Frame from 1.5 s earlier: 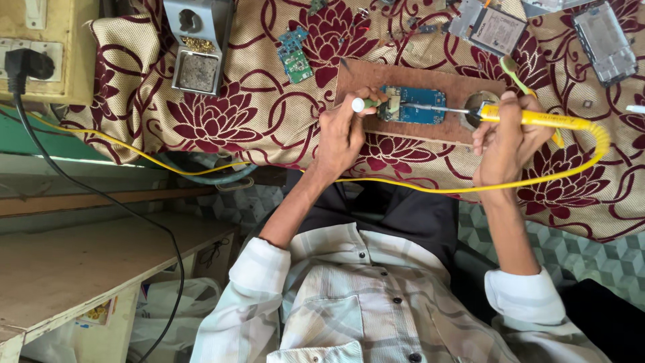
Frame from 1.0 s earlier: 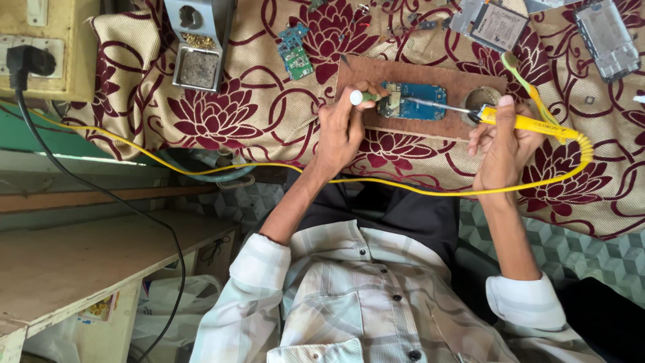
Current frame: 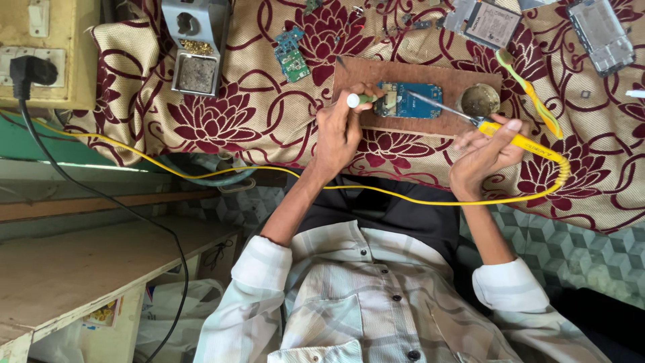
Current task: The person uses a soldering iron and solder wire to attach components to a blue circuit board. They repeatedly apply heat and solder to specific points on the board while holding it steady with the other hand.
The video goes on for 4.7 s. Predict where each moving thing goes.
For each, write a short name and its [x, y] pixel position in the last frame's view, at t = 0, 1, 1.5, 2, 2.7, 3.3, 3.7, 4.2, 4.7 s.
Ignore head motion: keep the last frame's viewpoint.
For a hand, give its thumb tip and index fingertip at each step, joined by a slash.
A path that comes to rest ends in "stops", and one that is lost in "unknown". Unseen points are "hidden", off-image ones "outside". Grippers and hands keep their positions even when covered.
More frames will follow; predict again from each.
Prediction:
yellow soldering iron: [504, 135] [490, 139] [490, 103] [497, 82] [487, 93] [491, 100] [554, 145] [560, 149] [557, 137]
green screwdriver with white cap: [365, 100] [366, 98] [367, 95] [353, 91] [352, 92] stops
right hand: [517, 126]/[493, 122] [491, 122]/[484, 126] [473, 85]/[475, 98] [481, 70]/[506, 78] [465, 88]/[493, 92] [472, 92]/[474, 104] [563, 125]/[547, 137] [567, 126]/[554, 140] [561, 116]/[549, 138]

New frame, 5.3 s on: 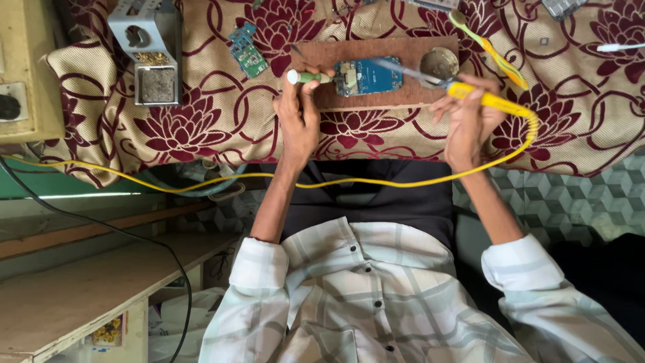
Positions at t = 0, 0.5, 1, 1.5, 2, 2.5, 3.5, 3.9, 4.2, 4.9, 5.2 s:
yellow soldering iron: [476, 96] [456, 94] [452, 91] [450, 89] [451, 92] [451, 95] [454, 86] [455, 89] [455, 89] [452, 94] [452, 95]
green screwdriver with white cap: [309, 78] [309, 79] [308, 78] [297, 74] [309, 69] [296, 58] [302, 67] [299, 66] [299, 64] [299, 65] [295, 61]
left hand: [308, 80]/[313, 73] [309, 79]/[314, 74] [308, 80]/[315, 72] [297, 76]/[303, 66] [308, 73]/[314, 65] [289, 59]/[297, 46] [295, 66]/[300, 59] [293, 64]/[299, 57] [294, 64]/[298, 57] [294, 65]/[298, 58] [290, 62]/[295, 54]
right hand: [475, 90]/[465, 79] [459, 88]/[442, 84] [456, 83]/[435, 88] [452, 78]/[437, 105] [454, 85]/[435, 84] [447, 90]/[434, 83] [456, 77]/[434, 86] [458, 80]/[436, 88] [458, 80]/[437, 88] [450, 90]/[432, 95] [448, 90]/[431, 96]

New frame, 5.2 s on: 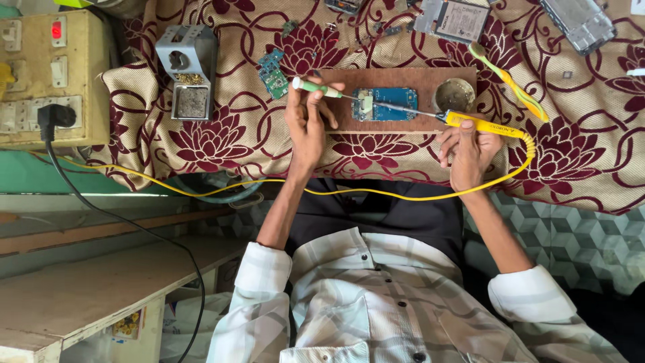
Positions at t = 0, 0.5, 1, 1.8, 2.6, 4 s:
yellow soldering iron: [471, 123] [475, 126] [479, 130] [463, 137] [467, 141] [461, 140]
left hand: [312, 89]/[318, 81] [320, 93]/[323, 87] [321, 94]/[325, 86] stops
right hand: [466, 119]/[450, 123] [476, 127]/[462, 111] [471, 128]/[466, 116] [460, 132]/[454, 123] [463, 133]/[456, 126] [457, 135]/[452, 123]

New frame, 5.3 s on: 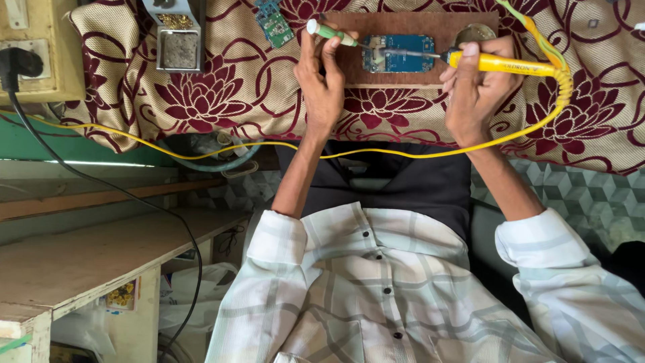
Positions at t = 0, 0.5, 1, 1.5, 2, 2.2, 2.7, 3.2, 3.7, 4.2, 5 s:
yellow soldering iron: [482, 63] [470, 20] [455, 6] [478, 37] [581, 81] [603, 69] [582, 56] [589, 57] [495, 77] [485, 78] [483, 78]
left hand: [328, 42]/[331, 27] [329, 37]/[332, 23] [332, 39]/[335, 21] [328, 42]/[335, 31] [335, 31]/[336, 17] [336, 31]/[336, 18] [335, 33]/[336, 23] [334, 36]/[335, 25] [335, 35]/[338, 25] [337, 36]/[338, 25] [330, 35]/[333, 24]
right hand: [470, 49]/[468, 57] [446, 16]/[458, 27] [428, 7]/[441, 33] [459, 16]/[460, 29] [579, 75]/[586, 61] [610, 51]/[596, 55] [576, 36]/[567, 49] [592, 32]/[582, 54] [498, 66]/[482, 60] [484, 70]/[472, 64] [472, 67]/[468, 61]

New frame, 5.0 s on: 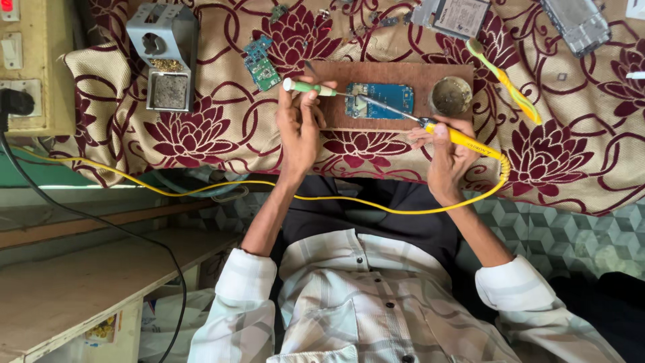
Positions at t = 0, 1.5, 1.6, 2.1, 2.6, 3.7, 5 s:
yellow soldering iron: [450, 135] [446, 137] [445, 137] [444, 136] [445, 137] [436, 88] [425, 60]
left hand: [307, 92]/[310, 82] [302, 92]/[303, 82] [304, 94]/[306, 83] [300, 92]/[303, 82] [303, 93]/[304, 82] [306, 94]/[303, 77] [304, 91]/[302, 72]
right hand: [440, 125]/[437, 118] [437, 129]/[435, 125] [438, 128]/[435, 124] [436, 128]/[434, 124] [437, 129]/[435, 125] [415, 75]/[424, 98] [408, 58]/[417, 74]

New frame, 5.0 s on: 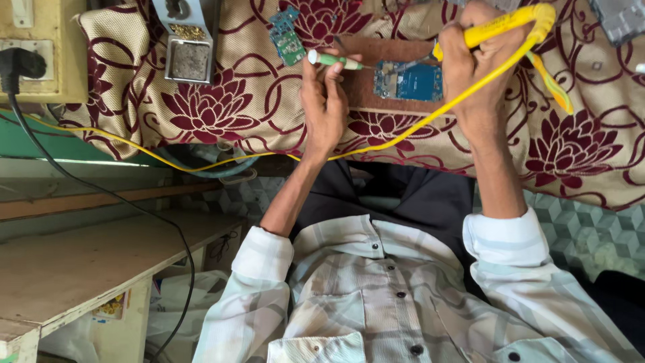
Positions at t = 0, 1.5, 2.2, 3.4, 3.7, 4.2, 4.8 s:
yellow soldering iron: [473, 36] [475, 41] [462, 24] [487, 106] [488, 100] [481, 69] [476, 54]
right hand: [454, 34]/[462, 52] [448, 37]/[469, 54] [435, 18]/[446, 37] [477, 96]/[469, 92] [472, 87]/[466, 92] [450, 59]/[464, 63] [447, 47]/[460, 75]

